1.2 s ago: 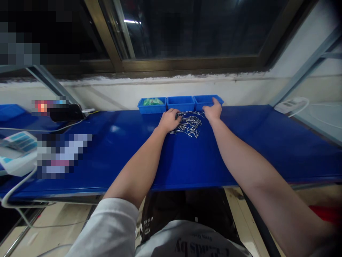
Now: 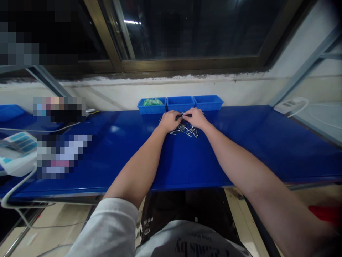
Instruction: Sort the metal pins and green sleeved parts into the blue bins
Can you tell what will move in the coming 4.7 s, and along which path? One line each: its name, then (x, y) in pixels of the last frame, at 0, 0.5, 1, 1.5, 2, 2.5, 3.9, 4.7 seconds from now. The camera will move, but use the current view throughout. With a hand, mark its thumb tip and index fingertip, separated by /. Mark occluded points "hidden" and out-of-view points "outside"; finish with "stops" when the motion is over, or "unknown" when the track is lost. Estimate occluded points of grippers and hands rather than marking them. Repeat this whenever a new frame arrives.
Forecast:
small metal pin: (182, 116) (181, 113) (186, 109) hidden hidden hidden hidden hidden
right hand: (182, 117)/(182, 117) (181, 113)/(182, 116) (185, 107)/(187, 110) (198, 108)/(204, 98) (196, 109)/(199, 99) (184, 121)/(183, 120) (184, 113)/(184, 113) (203, 107)/(207, 97)

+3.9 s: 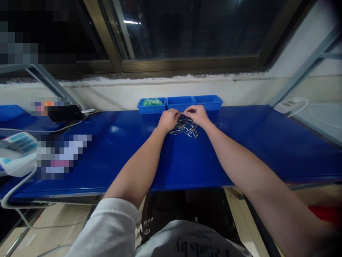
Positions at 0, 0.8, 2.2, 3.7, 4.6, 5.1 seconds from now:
right hand: (184, 112)/(184, 113) (203, 107)/(207, 97) (183, 120)/(183, 121) (180, 111)/(182, 113) (199, 107)/(205, 96) (183, 120)/(183, 119)

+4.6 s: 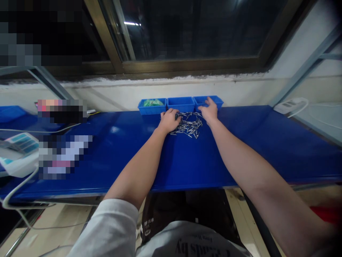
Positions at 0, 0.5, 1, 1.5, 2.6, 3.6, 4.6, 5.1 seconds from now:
small metal pin: hidden hidden (183, 116) (182, 113) (200, 104) hidden hidden hidden
right hand: (200, 108)/(205, 96) (184, 120)/(183, 120) (183, 117)/(182, 118) (182, 112)/(183, 114) (199, 103)/(201, 97) (182, 122)/(180, 122) (183, 112)/(183, 114) (184, 113)/(185, 113)

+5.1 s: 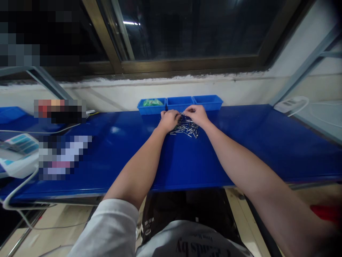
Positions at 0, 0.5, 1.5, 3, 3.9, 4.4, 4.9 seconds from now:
small metal pin: (182, 114) (199, 104) hidden hidden hidden hidden hidden
right hand: (184, 112)/(184, 113) (198, 105)/(197, 101) (183, 121)/(182, 121) (183, 111)/(183, 114) (199, 106)/(200, 99) (197, 108)/(197, 100) (184, 122)/(182, 123)

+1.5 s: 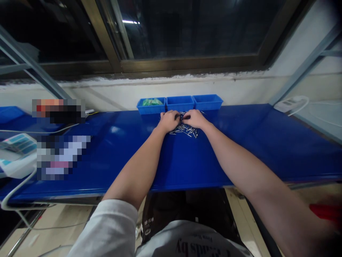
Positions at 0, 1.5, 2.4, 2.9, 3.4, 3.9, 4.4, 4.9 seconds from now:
right hand: (183, 120)/(182, 120) (182, 111)/(183, 114) (199, 105)/(200, 99) (196, 108)/(197, 100) (183, 122)/(182, 123) (182, 120)/(182, 122) (183, 113)/(182, 115) (184, 111)/(186, 111)

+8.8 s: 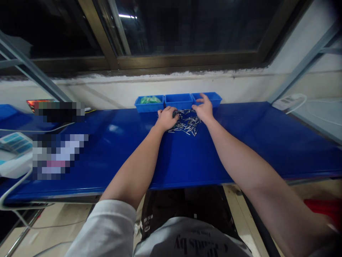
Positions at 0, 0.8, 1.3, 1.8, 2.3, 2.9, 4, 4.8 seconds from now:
small metal pin: hidden hidden (181, 110) (181, 111) (186, 104) hidden hidden hidden
right hand: (192, 106)/(193, 94) (182, 118)/(179, 120) (182, 111)/(180, 108) (181, 109)/(181, 109) (184, 106)/(185, 99) (182, 110)/(184, 98) (179, 118)/(178, 118) (181, 113)/(180, 115)

